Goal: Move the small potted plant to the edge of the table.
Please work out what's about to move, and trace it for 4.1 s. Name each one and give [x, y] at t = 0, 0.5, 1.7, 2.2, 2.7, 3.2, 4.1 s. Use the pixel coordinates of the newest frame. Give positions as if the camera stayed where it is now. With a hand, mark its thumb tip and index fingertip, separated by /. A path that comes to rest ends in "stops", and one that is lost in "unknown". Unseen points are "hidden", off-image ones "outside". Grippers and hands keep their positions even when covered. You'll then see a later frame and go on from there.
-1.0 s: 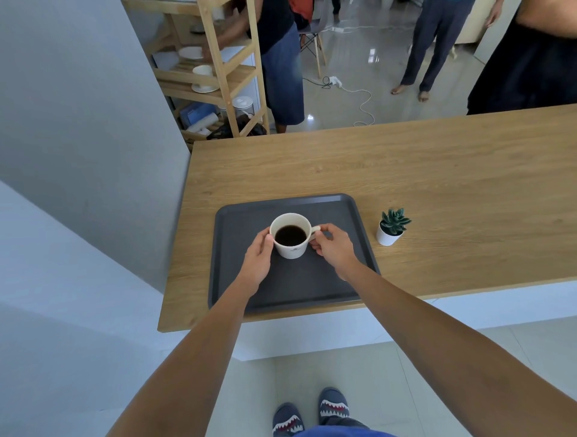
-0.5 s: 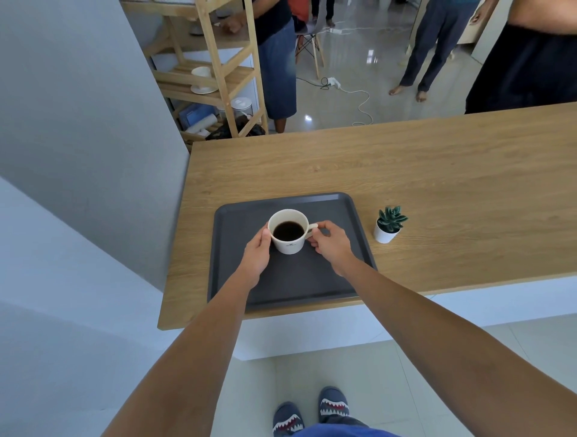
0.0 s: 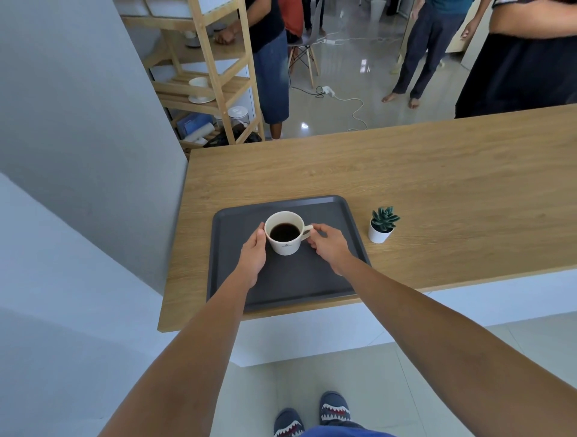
small succulent in white pot: [382, 226] [382, 226] [382, 215] [333, 172] [246, 166] [221, 161] [208, 150]
left hand: [260, 229]/[262, 223] [306, 202]/[303, 190] [373, 229]/[375, 218] [319, 184]/[331, 175] [231, 176]/[239, 170] [210, 167]/[215, 164] [205, 158]/[202, 152]
right hand: [313, 231]/[310, 225] [347, 229]/[342, 226] [385, 228]/[391, 213] [343, 182]/[340, 173] [261, 172]/[255, 166] [237, 166]/[232, 161] [221, 158]/[217, 150]

